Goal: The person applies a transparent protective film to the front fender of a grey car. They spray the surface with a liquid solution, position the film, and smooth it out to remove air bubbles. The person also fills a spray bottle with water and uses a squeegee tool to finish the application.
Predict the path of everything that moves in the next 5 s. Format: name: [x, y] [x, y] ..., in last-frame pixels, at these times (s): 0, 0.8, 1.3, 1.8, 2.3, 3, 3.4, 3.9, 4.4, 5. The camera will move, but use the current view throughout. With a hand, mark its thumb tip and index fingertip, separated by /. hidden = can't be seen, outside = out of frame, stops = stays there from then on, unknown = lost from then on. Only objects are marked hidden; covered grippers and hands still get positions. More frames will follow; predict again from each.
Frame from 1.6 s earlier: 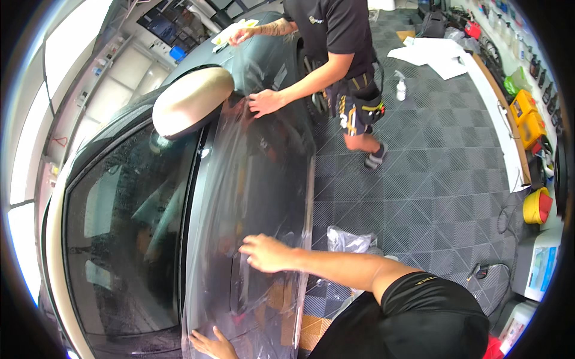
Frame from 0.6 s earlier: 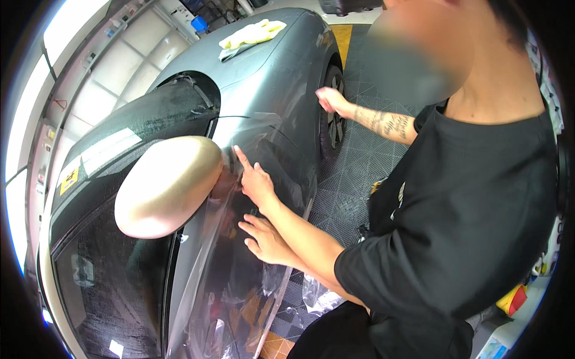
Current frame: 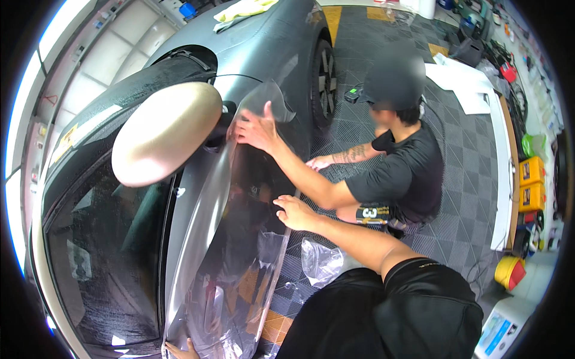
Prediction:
transparent protective film: [229, 242] [220, 296] [213, 313] [213, 294] [229, 252] [222, 254] [219, 303] [215, 271] [212, 265] [219, 289]
left hand: [190, 339]/[166, 343] [187, 331]/[165, 335] [201, 349]/[191, 349] [206, 319]/[183, 323] unknown
right hand: [279, 213]/[276, 200] [229, 194]/[237, 171] [224, 184]/[231, 150] [240, 166]/[247, 140] [246, 178]/[256, 158] [235, 185]/[236, 163] [245, 259]/[231, 249] [232, 185]/[237, 163] [239, 141]/[249, 124] [238, 137]/[246, 120]

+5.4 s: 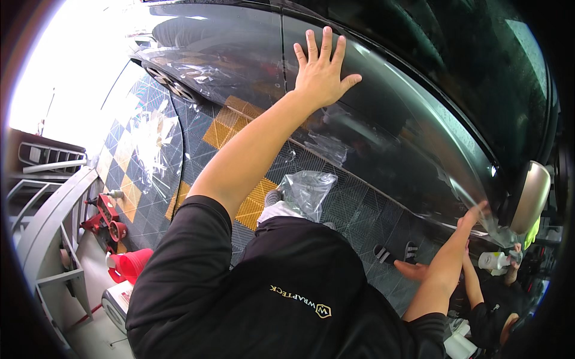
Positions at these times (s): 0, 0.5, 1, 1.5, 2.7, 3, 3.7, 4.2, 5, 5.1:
transparent protective film: [377, 135] [415, 158] [437, 178] [434, 166] [441, 183] [411, 162] [399, 155] [401, 158] [406, 178] [406, 178]
left hand: [360, 79]/[342, 37] [330, 64]/[319, 30] [324, 58]/[313, 25] [326, 62]/[311, 26] [327, 50]/[314, 22] [342, 59]/[338, 34] [340, 41]/[335, 15] [358, 85]/[379, 61] [291, 224]/[296, 209] [292, 232]/[297, 217]
right hand: [487, 201]/[488, 212] [481, 205]/[482, 209] [488, 214]/[491, 219] [505, 230]/[518, 222] [510, 234]/[513, 233] [461, 225]/[467, 227] [330, 231]/[328, 230] [307, 252]/[307, 251] [271, 306]/[271, 305] [275, 315]/[275, 313]

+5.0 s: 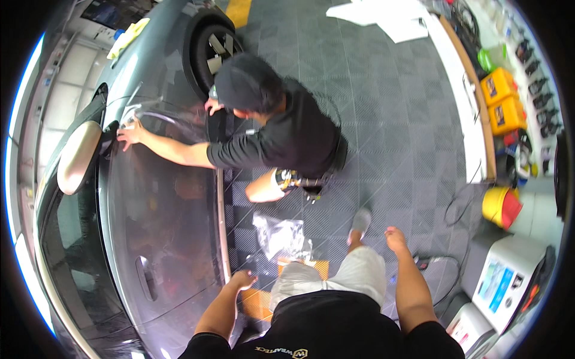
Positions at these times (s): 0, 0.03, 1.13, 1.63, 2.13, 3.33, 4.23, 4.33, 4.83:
transparent protective film: [171, 215] [171, 215] [171, 215] [171, 215] [171, 215] [128, 159] [132, 34] [132, 34] hidden
left hand: [258, 277]/[249, 273] [264, 274]/[256, 269] [364, 85]/[362, 96] [344, 77]/[345, 89] [177, 52]/[163, 67] [111, 112]/[116, 130] outside outside outside
right hand: [386, 232]/[388, 229] [393, 224]/[395, 221] [459, 79]/[459, 81] outside outside [219, 6]/[217, 8] outside outside outside

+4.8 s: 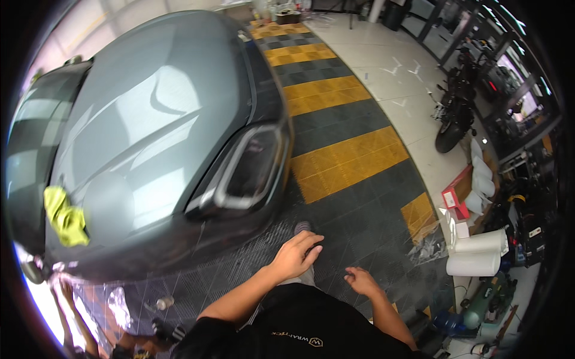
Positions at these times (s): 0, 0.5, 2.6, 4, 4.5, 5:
left hand: [321, 249]/[323, 238] [352, 136]/[348, 131] [193, 14]/[189, 17] [96, 67]/[95, 72] [70, 94]/[69, 98] [55, 112]/[55, 116]
right hand: [350, 275]/[352, 268] [402, 206]/[400, 206] [248, 24]/[249, 25] [114, 60]/[115, 59] [86, 89]/[87, 89] [75, 101]/[77, 101]

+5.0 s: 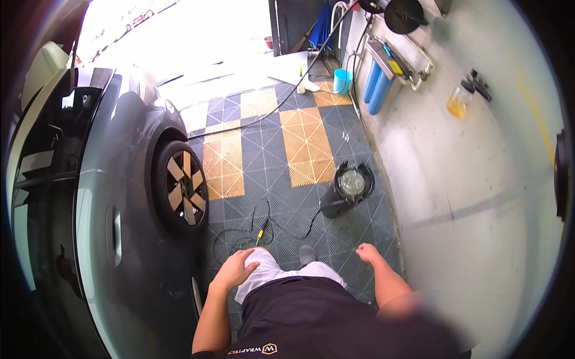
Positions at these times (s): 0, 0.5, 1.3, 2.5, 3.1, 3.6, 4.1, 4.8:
white plastic spray bottle body: [301, 87] [301, 87] [301, 87] [301, 87] [299, 85] [295, 67] [299, 86] [295, 85]
yellow and black trigger spray head: [300, 72] [300, 72] [300, 72] [300, 72] [299, 70] [322, 41] [317, 94] [319, 91]
left hand: [258, 265]/[253, 249] [215, 141]/[213, 136] [269, 52]/[269, 53] [341, 42]/[346, 40] [297, 82]/[300, 80] [301, 62]/[304, 67] [296, 83]/[301, 83] [299, 91]/[308, 91]
right hand: [356, 252]/[358, 250] [288, 121]/[290, 122] outside [329, 37]/[332, 40] [296, 74]/[299, 74] [322, 45]/[321, 47] [323, 96]/[327, 98] [365, 55]/[368, 56]

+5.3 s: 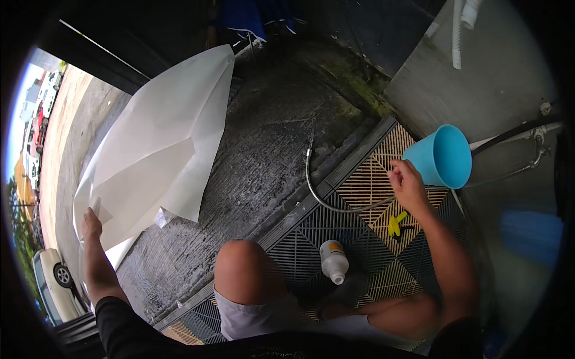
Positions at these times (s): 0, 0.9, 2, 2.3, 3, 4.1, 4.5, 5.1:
white plastic spray bottle body: [333, 260] [343, 271] [360, 192] [359, 189] [351, 192] [352, 189] [347, 189] [357, 187]
large white backing sheet: [157, 148] [216, 154] stops
braided metal water hose: [346, 210] [417, 161] [390, 214] [385, 213] [383, 211] [400, 202] [399, 204] [385, 201]
left hand: [90, 216]/[89, 210] [339, 285]/[360, 259] [370, 206]/[371, 186] [368, 204]/[366, 189] [372, 208]/[368, 191] [379, 203]/[377, 187] [378, 204]/[375, 188] [367, 199]/[362, 175]
right hand: [392, 176]/[392, 165] [434, 197]/[433, 180] [415, 232]/[415, 233] [406, 231]/[409, 233] [402, 227]/[405, 229] [414, 222]/[414, 214] [412, 224]/[412, 218] [404, 219]/[407, 221]

